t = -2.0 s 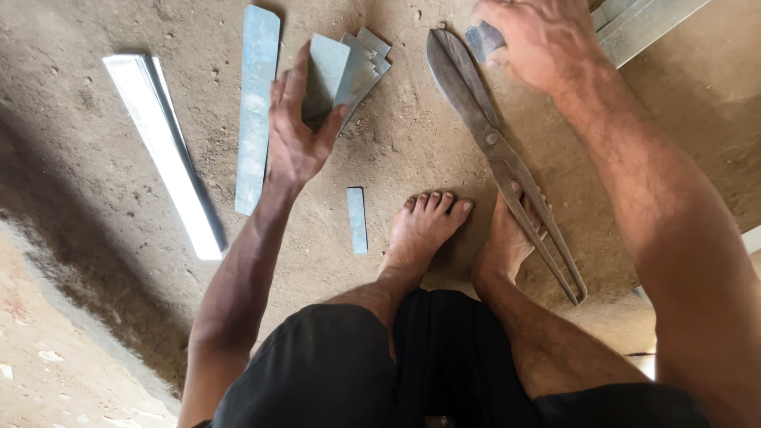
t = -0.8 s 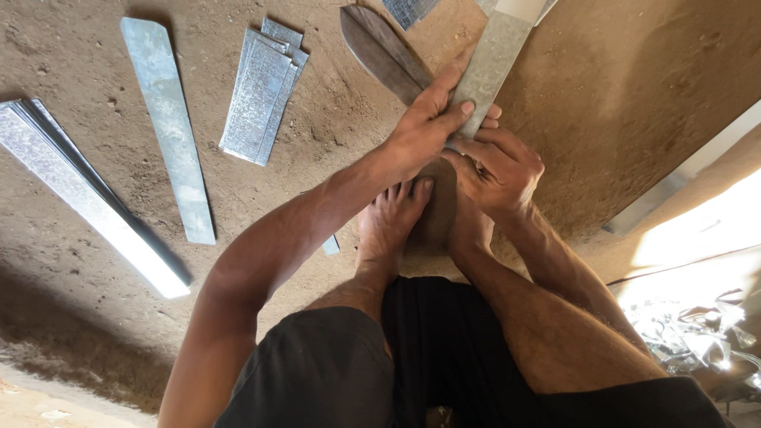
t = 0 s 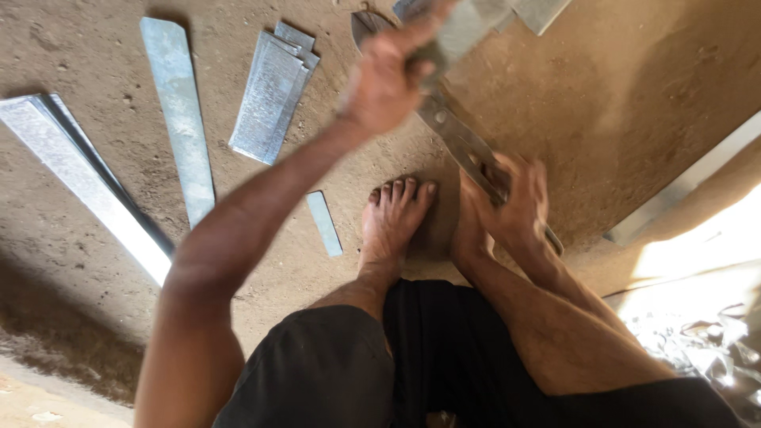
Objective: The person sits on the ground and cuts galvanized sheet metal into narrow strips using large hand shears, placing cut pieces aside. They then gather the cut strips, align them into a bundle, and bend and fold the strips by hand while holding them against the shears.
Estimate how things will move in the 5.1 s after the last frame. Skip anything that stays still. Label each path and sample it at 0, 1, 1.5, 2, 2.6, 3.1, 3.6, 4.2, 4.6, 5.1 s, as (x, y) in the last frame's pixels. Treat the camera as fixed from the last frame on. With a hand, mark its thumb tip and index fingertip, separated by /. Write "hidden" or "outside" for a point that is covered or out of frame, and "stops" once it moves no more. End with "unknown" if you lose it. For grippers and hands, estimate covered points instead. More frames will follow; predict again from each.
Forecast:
large hand shears: (442, 119) (461, 114) (445, 123) (390, 58) (390, 58) (390, 58) (464, 112) (463, 115) (442, 125) (442, 125)
short dull metal template: (442, 48) (358, 57) (293, 83) (250, 67) (468, 63) (471, 78) (307, 21) (357, 58) (285, 81) (271, 80)
long galvanized metal strip: (490, 12) (427, 7) outside (452, 6) (477, 15) (492, 12) outside outside outside outside
short shiny metal piece: hidden hidden hidden (293, 90) (277, 106) (277, 106) (277, 106) hidden hidden hidden
left hand: (419, 61)/(447, 12) (351, 60)/(366, 11) (297, 106)/(281, 41) (274, 91)/(224, 31) (491, 82)/outside (466, 86)/(461, 30) (303, 23)/outside (359, 61)/(374, 8) (301, 108)/(273, 45) (286, 92)/(247, 49)
right hand: (466, 187)/(500, 156) (522, 220)/(528, 221) (507, 211)/(532, 198) unknown

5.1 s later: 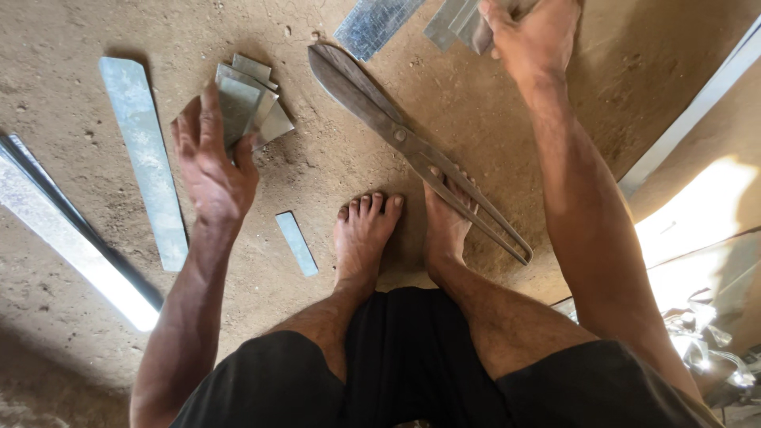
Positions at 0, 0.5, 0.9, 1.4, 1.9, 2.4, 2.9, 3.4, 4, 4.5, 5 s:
large hand shears: (401, 137) (401, 137) (401, 137) (401, 137) (401, 137) (401, 137) (401, 137) (401, 137) (406, 137) (425, 125) (422, 124)
short dull metal template: (235, 109) (352, 75) (439, 95) (304, 131) (177, 143) outside (440, 102) (443, 118) (316, 72) (305, 79) (309, 78)
long galvanized metal strip: (499, 17) (512, 12) outside outside outside outside (491, 9) (473, 41) (366, 14) (356, 18) (365, 16)
short shiny metal piece: (260, 107) (237, 129) (237, 129) (237, 129) (237, 129) (237, 129) (237, 129) (237, 129) hidden hidden hidden
left hand: (252, 120)/(210, 82) (372, 100)/(364, 44) (464, 101)/(451, 30) (304, 147)/(299, 86) (154, 164)/(151, 131) (230, 54)/outside (462, 112)/(444, 37) (449, 126)/(438, 69) (312, 78)/(318, 28) (298, 77)/(309, 33) (310, 78)/(320, 29)
right hand: (491, 3)/(500, 4) (448, 119)/(443, 117) (425, 170)/(440, 148) (497, 38)/(497, 20) unknown

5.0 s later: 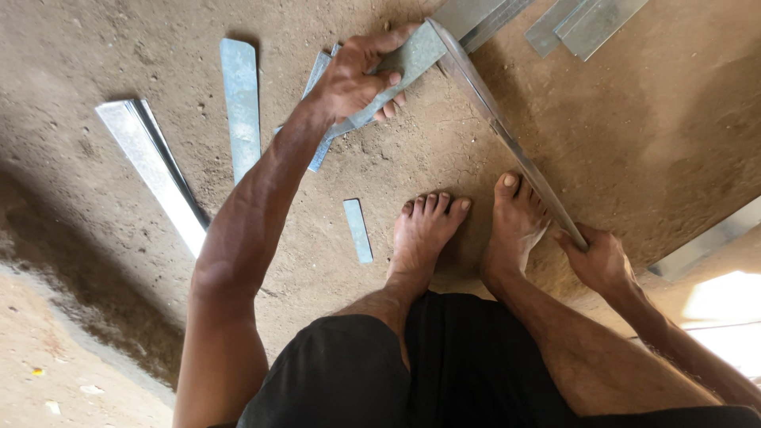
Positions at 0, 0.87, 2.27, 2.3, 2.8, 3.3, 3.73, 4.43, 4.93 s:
large hand shears: (498, 127) (502, 168) (502, 168) (502, 168) (505, 144) (499, 130) (476, 141) (447, 95) (447, 95)
short dull metal template: (396, 71) (296, 94) (511, 113) (500, 104) (374, 60) (400, 69) (341, 89) (410, 84) (516, 102)
long galvanized metal strip: (466, 14) (457, 29) (556, 46) (549, 44) (433, 14) (462, 24) (465, 23) (508, 42) (545, 41)
short shiny metal piece: hidden (329, 100) (320, 124) (320, 124) (320, 124) hidden hidden hidden hidden
left hand: (397, 71)/(415, 24) (319, 116)/(277, 55) (502, 131)/(511, 80) (485, 123)/(498, 71) (359, 64)/(378, 14) (387, 81)/(407, 31) (351, 115)/(336, 61) (420, 91)/(430, 41) (525, 126)/(514, 66)
right hand: (557, 237)/(567, 238) (489, 18)/(456, 3) (485, 200)/(510, 174) (494, 206)/(521, 180) (562, 272)/(567, 269) (565, 252)/(571, 254) (542, 247)/(568, 236) (466, 129)/(440, 125) (471, 192)/(493, 170)

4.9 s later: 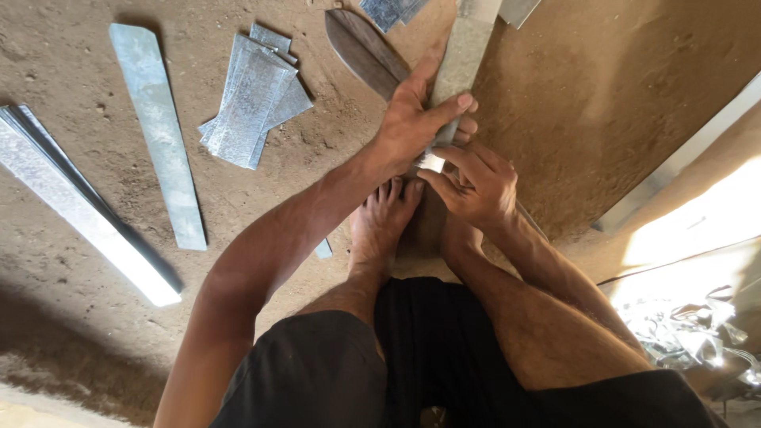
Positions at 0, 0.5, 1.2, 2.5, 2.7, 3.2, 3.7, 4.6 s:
large hand shears: (384, 71) (384, 71) (445, 118) (375, 64) (375, 64) (375, 64) (375, 64) (445, 115)
short dull metal template: (455, 76) (457, 88) (307, 39) (243, 79) (339, 71) (436, 69) (439, 78) (326, 49)
long galvanized metal strip: (478, 10) (476, 22) outside (380, 11) (423, 23) (445, 9) (445, 15) outside
short shiny metal piece: hidden hidden hidden (275, 78) (252, 107) (252, 107) (252, 107) hidden
left hand: (467, 100)/(450, 38) (448, 122)/(442, 73) (284, 50)/outside (266, 106)/(205, 54) (351, 93)/(349, 42) (442, 96)/(421, 36) (437, 118)/(415, 56) (304, 67)/(317, 12)
right hand: (421, 173)/(441, 149) (427, 167)/(440, 165) (512, 236)/(513, 225) (387, 2)/outside (401, 130)/(370, 132) (416, 174)/(432, 142) (427, 162)/(436, 158) (514, 237)/(519, 228)

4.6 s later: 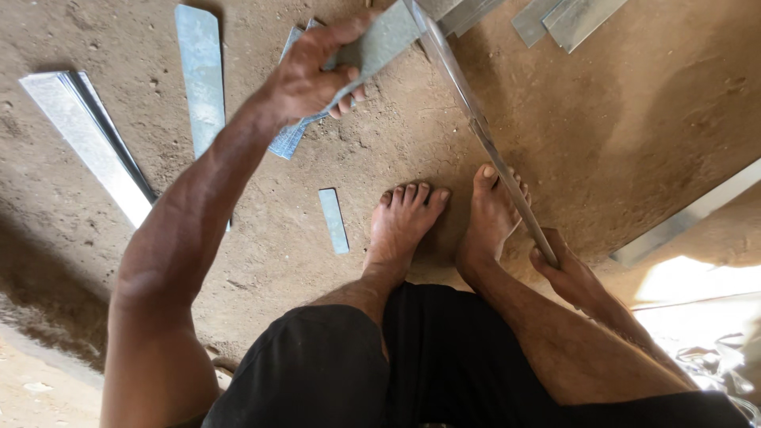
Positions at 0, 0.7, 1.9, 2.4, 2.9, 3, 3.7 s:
large hand shears: (479, 127) (475, 127) (460, 82) (460, 82) (460, 82) (460, 82) (462, 129)
short dull metal template: (375, 50) (384, 61) (348, 60) (507, 80) (508, 114) (503, 122) (370, 38)
long galvanized metal strip: (434, 7) (447, 19) outside outside outside outside hidden
long galvanized metal strip: (586, 20) (586, 20) outside outside (626, 25) (611, 37) outside
left hand: (351, 66)/(371, 14) (368, 74)/(386, 22) (360, 88)/(348, 41) (528, 97)/(530, 18) (506, 131)/(510, 67) (497, 140)/(502, 79) (344, 59)/outside
right hand: (531, 256)/(537, 248) (522, 238)/(533, 240) (574, 54)/(561, 68) (485, 146)/(472, 141) (459, 182)/(486, 165) (458, 184)/(480, 173) (507, 241)/(534, 235)

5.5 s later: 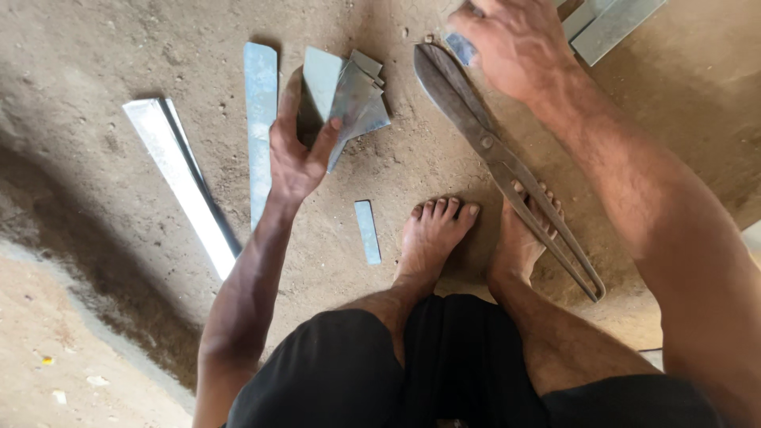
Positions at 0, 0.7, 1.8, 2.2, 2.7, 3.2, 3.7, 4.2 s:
large hand shears: (487, 143) (487, 143) (518, 156) (509, 139) (505, 139) (489, 144) stops
short dull metal template: (320, 86) (554, 123) (392, 70) (415, 81) (413, 85) (346, 108) (401, 94) (545, 117)
long galvanized metal strip: (461, 45) (595, 65) (445, 30) (477, 37) (485, 33) (485, 33) (536, 55) (582, 59)
short shiny metal piece: (354, 101) (341, 131) (341, 131) hidden hidden hidden hidden hidden
short shiny metal piece: hidden hidden hidden hidden hidden (364, 97) (335, 120) (335, 120)
left hand: (338, 119)/(308, 71) (566, 152)/(555, 79) (377, 80)/(400, 31) (401, 94)/(420, 45) (402, 104)/(420, 54) (345, 136)/(323, 91) (409, 114)/(414, 78) (550, 140)/(544, 80)
right hand: (486, 33)/(467, 29) (489, 200)/(519, 178) (577, 282)/(579, 267) (574, 265)/(574, 254) (557, 259)/(573, 260) (500, 107)/(494, 83) (475, 150)/(454, 142) (485, 206)/(520, 178)

